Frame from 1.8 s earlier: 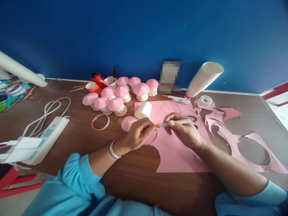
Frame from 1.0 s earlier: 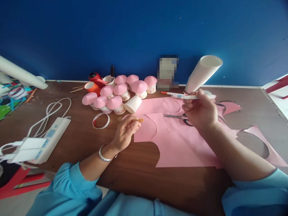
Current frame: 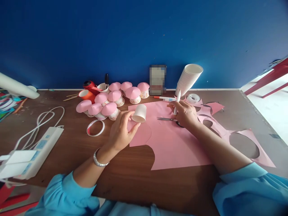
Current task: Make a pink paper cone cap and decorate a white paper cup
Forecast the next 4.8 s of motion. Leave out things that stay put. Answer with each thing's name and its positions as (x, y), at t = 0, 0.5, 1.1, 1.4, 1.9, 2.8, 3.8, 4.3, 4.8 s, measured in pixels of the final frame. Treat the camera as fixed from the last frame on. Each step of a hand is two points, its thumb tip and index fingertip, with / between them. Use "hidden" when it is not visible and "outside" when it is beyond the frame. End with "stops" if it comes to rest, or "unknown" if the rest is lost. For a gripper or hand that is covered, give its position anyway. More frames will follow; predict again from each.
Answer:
white marker with ochre end: (177, 102) (174, 104) (168, 112) (165, 114) (168, 112) (170, 117) (177, 113) (171, 118) (169, 119)
white paper cup: (140, 113) (145, 110) (153, 118) (148, 118) (149, 115) (147, 110) (147, 108) (151, 110) (148, 110)
left hand: (138, 123)/(135, 114) (152, 116)/(145, 105) (154, 118)/(157, 111) (148, 115)/(156, 115) (149, 117)/(156, 111) (146, 117)/(152, 111) (147, 115)/(152, 112) (151, 120)/(157, 114) (149, 120)/(150, 109)
right hand: (174, 109)/(169, 107) (174, 108)/(169, 108) (156, 125)/(158, 106) (153, 129)/(156, 107) (157, 122)/(158, 104) (158, 123)/(158, 117) (165, 114)/(167, 109) (159, 119)/(161, 116) (159, 121)/(159, 118)

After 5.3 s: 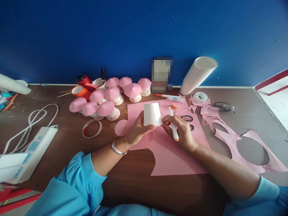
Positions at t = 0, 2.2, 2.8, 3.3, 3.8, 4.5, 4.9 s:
white marker with ochre end: (173, 124) (175, 121) (169, 129) (175, 161) (173, 156) stops
white paper cup: (153, 115) (155, 111) (146, 122) (144, 124) (144, 125) stops
right hand: (163, 124)/(163, 125) (167, 120)/(166, 121) (161, 128)/(159, 129) (170, 168)/(154, 144) (162, 152)/(153, 142) (160, 148)/(158, 149) (159, 148)/(158, 149)

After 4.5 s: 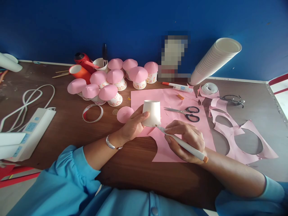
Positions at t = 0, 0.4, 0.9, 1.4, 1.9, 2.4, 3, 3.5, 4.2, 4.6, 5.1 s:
left hand: (150, 111)/(156, 107) (150, 112)/(156, 107) (150, 112)/(156, 106) (151, 112)/(157, 107) (151, 112)/(157, 107) (151, 113)/(156, 106) (151, 113)/(156, 106) (151, 113)/(156, 107) (146, 109)/(155, 106) (144, 109)/(155, 106) (147, 110)/(157, 107)

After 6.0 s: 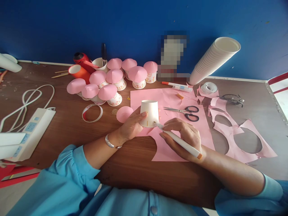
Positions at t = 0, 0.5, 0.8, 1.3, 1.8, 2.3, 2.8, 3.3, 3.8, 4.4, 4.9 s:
white marker with ochre end: (179, 140) (179, 140) (178, 140) (179, 142) (184, 143) (183, 142) (181, 141) (180, 141) (180, 141) (180, 143) (183, 144)
left hand: (148, 111)/(156, 108) (147, 111)/(156, 107) (147, 111)/(156, 107) (147, 112)/(157, 107) (145, 109)/(154, 107) (143, 107)/(155, 106) (145, 108)/(156, 107) (147, 109)/(157, 110) (147, 109)/(157, 110) (147, 109)/(157, 112) (144, 111)/(154, 108)

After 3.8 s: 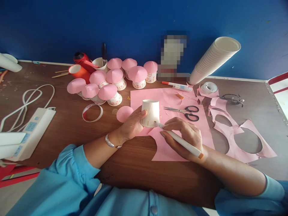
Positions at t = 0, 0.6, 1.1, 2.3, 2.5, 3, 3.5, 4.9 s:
white marker with ochre end: (180, 140) (180, 143) (183, 144) (182, 141) (182, 141) (182, 141) (183, 144) (176, 148)
right hand: (163, 130)/(164, 133) (162, 132)/(164, 136) (165, 133)/(166, 136) (164, 131)/(166, 134) (164, 131)/(166, 133) (164, 130)/(165, 133) (166, 134)/(165, 135) (163, 138)/(163, 140)

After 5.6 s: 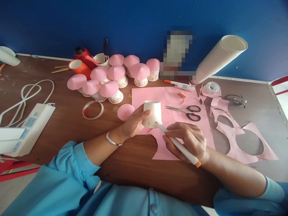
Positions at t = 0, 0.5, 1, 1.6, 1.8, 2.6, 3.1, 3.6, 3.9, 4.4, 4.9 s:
white marker with ochre end: (179, 145) (179, 147) (184, 149) (183, 144) (182, 145) (182, 144) (181, 143) (184, 145) (180, 119) (172, 120) (178, 151)
left hand: (151, 109)/(159, 107) (151, 109)/(158, 106) (148, 107)/(158, 104) (145, 107)/(158, 106) (145, 107)/(158, 106) (145, 108)/(159, 106) (145, 108)/(160, 106) (144, 107)/(159, 105) (146, 108)/(159, 108) (153, 111)/(160, 108) (149, 106)/(157, 105)
right hand: (166, 134)/(166, 138) (166, 134)/(166, 139) (170, 137)/(170, 142) (169, 133)/(170, 137) (169, 133)/(170, 137) (168, 133)/(168, 138) (168, 133)/(168, 136) (171, 137)/(169, 138) (158, 132)/(164, 113) (162, 127)/(158, 113) (165, 140)/(165, 140)

